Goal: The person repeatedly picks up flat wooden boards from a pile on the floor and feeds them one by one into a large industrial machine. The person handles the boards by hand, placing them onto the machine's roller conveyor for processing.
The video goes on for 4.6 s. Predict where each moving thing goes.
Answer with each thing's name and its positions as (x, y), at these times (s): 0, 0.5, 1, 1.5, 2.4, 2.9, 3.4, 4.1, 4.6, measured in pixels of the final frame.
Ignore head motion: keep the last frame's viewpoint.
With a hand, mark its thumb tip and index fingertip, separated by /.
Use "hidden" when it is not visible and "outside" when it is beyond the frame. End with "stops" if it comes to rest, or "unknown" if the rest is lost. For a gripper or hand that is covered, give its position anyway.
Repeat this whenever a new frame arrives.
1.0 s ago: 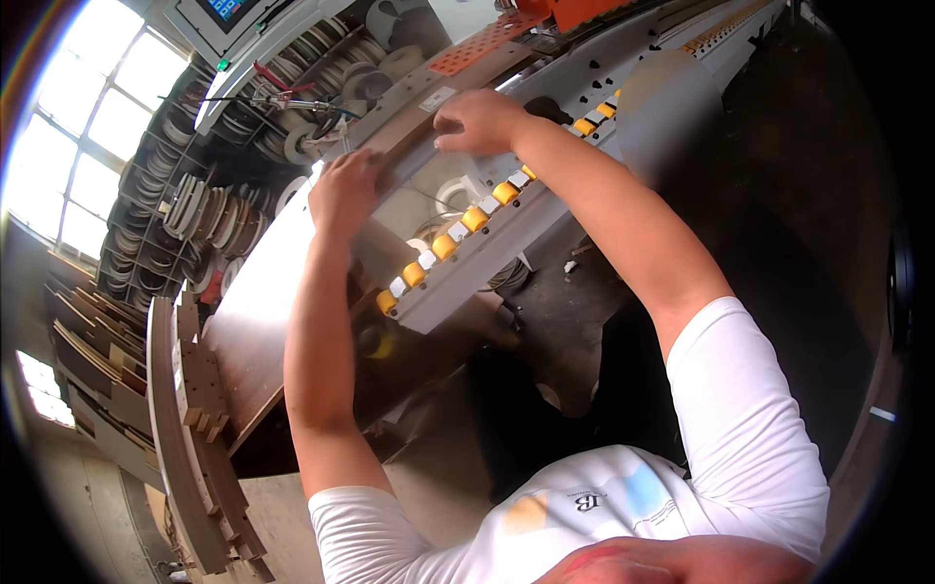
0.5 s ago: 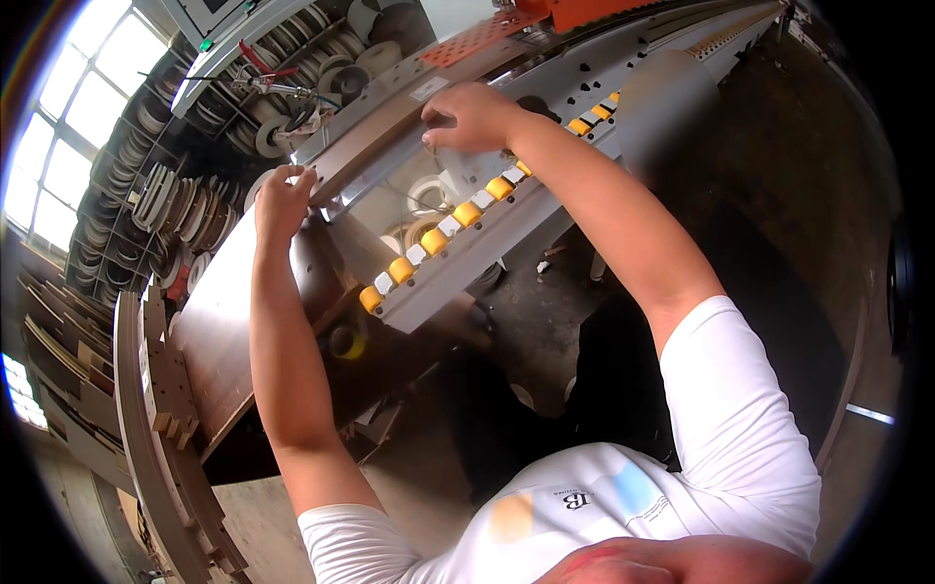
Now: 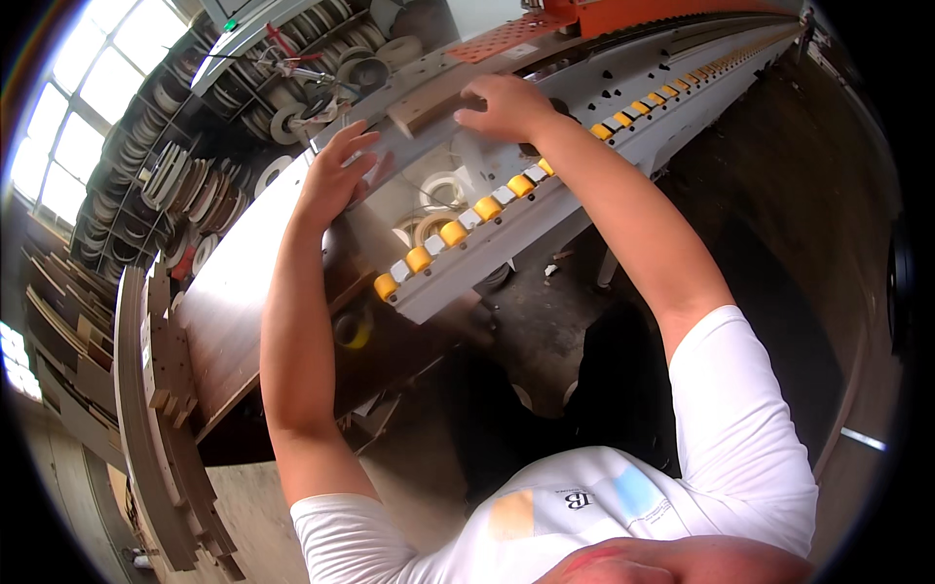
narrow wooden board with white label: (459, 82) (521, 53) hidden hidden hidden hidden hidden hidden hidden
stack of short drilled wooden boards: (171, 366) (171, 366) (171, 366) (171, 366) (162, 356) (163, 353) (166, 346) (207, 287) (267, 205)
left hand: (372, 158)/(365, 127) (369, 158)/(365, 143) (190, 396)/(176, 393) (176, 408)/(179, 395) (190, 376)/(144, 393) (189, 377)/(145, 390) (194, 377)/(146, 382) (228, 347)/(172, 324) (273, 271)/(213, 233)
right hand: (460, 116)/(468, 94) (467, 115)/(470, 102) (462, 120)/(463, 109) (458, 124)/(461, 112) stops

